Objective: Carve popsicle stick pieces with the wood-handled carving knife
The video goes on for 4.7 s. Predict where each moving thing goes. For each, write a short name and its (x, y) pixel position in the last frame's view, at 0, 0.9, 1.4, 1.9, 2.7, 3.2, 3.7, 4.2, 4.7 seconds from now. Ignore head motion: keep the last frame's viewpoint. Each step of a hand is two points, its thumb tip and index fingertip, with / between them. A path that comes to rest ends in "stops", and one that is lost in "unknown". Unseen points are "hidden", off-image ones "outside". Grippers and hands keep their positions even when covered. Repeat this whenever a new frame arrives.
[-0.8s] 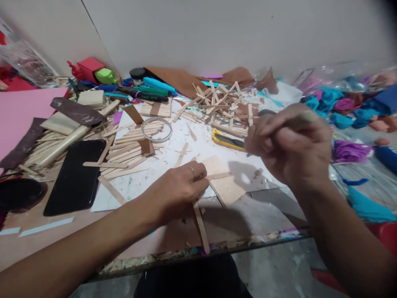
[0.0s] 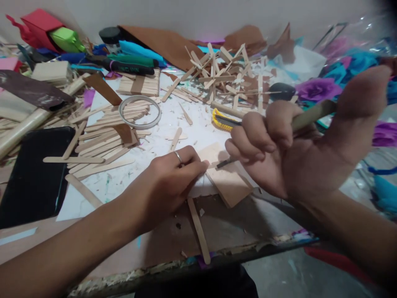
wood-handled carving knife: (285, 130) (282, 136) (288, 136) (284, 143) (283, 184) (263, 196) (304, 145) (260, 139) (261, 146)
popsicle stick piece: (214, 166) (215, 166) (217, 169) (215, 171) (213, 173) (210, 174) (216, 172) (211, 175) (211, 174)
left hand: (193, 174)/(205, 177) (196, 180)/(206, 184) (199, 181)/(199, 193) (207, 175)/(205, 185) (205, 173)/(199, 186) (200, 182)/(195, 202) (202, 186)/(196, 196) (207, 179)/(202, 187) (203, 180)/(203, 189)

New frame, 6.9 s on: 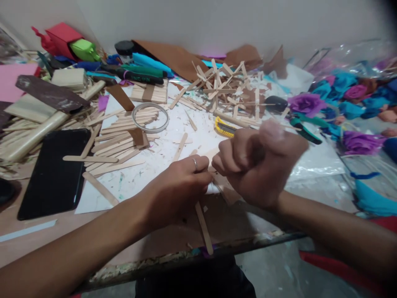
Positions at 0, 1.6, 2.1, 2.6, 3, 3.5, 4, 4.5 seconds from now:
wood-handled carving knife: (248, 151) (265, 159) (216, 194) (215, 193) (215, 191) hidden hidden hidden
popsicle stick piece: (213, 171) (214, 173) (220, 170) (218, 168) (219, 168) (215, 168) (219, 169) (206, 153)
left hand: (210, 179)/(211, 189) (207, 181)/(203, 194) (209, 177)/(207, 191) (210, 173)/(209, 187) (209, 172)/(210, 187) (208, 177)/(210, 185) (204, 176)/(206, 187) (206, 155)/(203, 151)
right hand: (253, 96)/(260, 167) (276, 120)/(288, 169) (202, 258)/(221, 247) (207, 234)/(226, 252) (212, 223)/(227, 248) unknown

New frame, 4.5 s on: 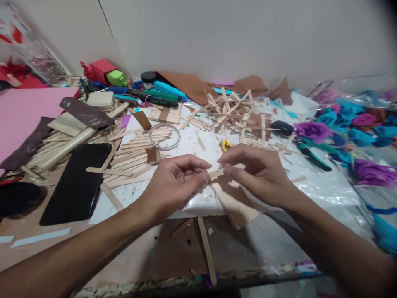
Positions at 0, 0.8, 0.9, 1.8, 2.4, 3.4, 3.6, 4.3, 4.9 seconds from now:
wood-handled carving knife: hidden hidden hidden (241, 153) (241, 153) hidden hidden (239, 156) (248, 163)
popsicle stick piece: (215, 175) (214, 176) (213, 177) (211, 174) (209, 179) (212, 180) (212, 180) (220, 179) (224, 183)
left hand: (215, 177)/(213, 172) (223, 181)/(210, 180) (223, 181)/(210, 180) (209, 176)/(208, 179) (211, 180)/(208, 185) (205, 183)/(206, 191) (207, 183)/(207, 191) (206, 188)/(210, 193) (208, 191)/(214, 193)
right hand: (225, 167)/(221, 165) (226, 173)/(222, 180) (225, 173)/(222, 180) (218, 175)/(216, 184) (213, 179)/(216, 188) (218, 186)/(219, 186) (218, 184)/(222, 184) (224, 165)/(225, 167) (233, 164)/(233, 166)

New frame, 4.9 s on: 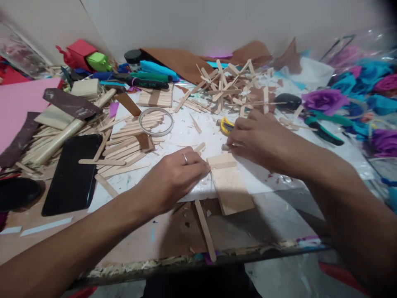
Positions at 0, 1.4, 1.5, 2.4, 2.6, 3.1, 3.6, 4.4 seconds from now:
wood-handled carving knife: (245, 143) (274, 144) (274, 144) (263, 150) (262, 148) (284, 131) (263, 136) (256, 141)
popsicle stick piece: (220, 166) (224, 175) (225, 175) (222, 177) (222, 177) (227, 171) (225, 174) (224, 172)
left hand: (203, 175)/(210, 177) (206, 181)/(216, 185) (206, 180)/(217, 184) (212, 182)/(218, 187) (210, 182)/(216, 187) (207, 179)/(216, 184) (211, 175)/(212, 179) (206, 181)/(212, 189)
right hand: (230, 147)/(231, 149) (281, 87)/(283, 158) (280, 90)/(282, 158) unknown

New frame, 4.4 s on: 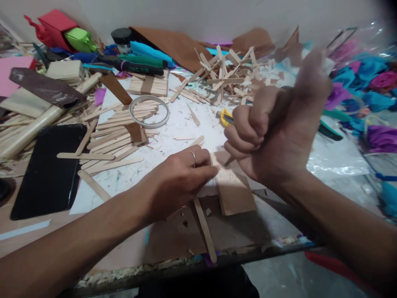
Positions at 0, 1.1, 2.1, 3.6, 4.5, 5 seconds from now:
wood-handled carving knife: (264, 131) (266, 125) (294, 129) (283, 144) (282, 142) (281, 141)
popsicle stick piece: (225, 167) (216, 158) (225, 161) hidden (224, 165) (224, 165)
left hand: (206, 176)/(211, 185) (210, 170)/(216, 167) (227, 184)/(224, 191) unknown
right hand: (285, 56)/(277, 134) (292, 36)/(271, 132) unknown

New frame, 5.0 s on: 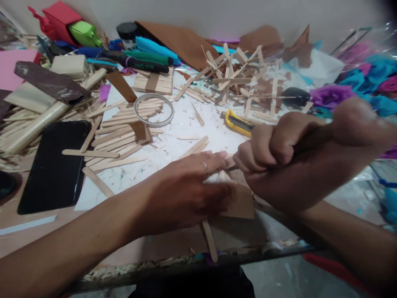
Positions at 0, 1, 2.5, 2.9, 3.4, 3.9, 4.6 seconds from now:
wood-handled carving knife: (292, 147) (362, 107) hidden hidden hidden hidden hidden
popsicle stick piece: (228, 166) (228, 172) (215, 140) (210, 144) (201, 140) (199, 138) (184, 123)
left hand: (232, 200)/(223, 198) (221, 204)/(231, 188) (214, 146)/(208, 149) (215, 148)/(201, 150) (199, 149)/(195, 149) (195, 141)/(194, 144) (179, 127)/(181, 131)

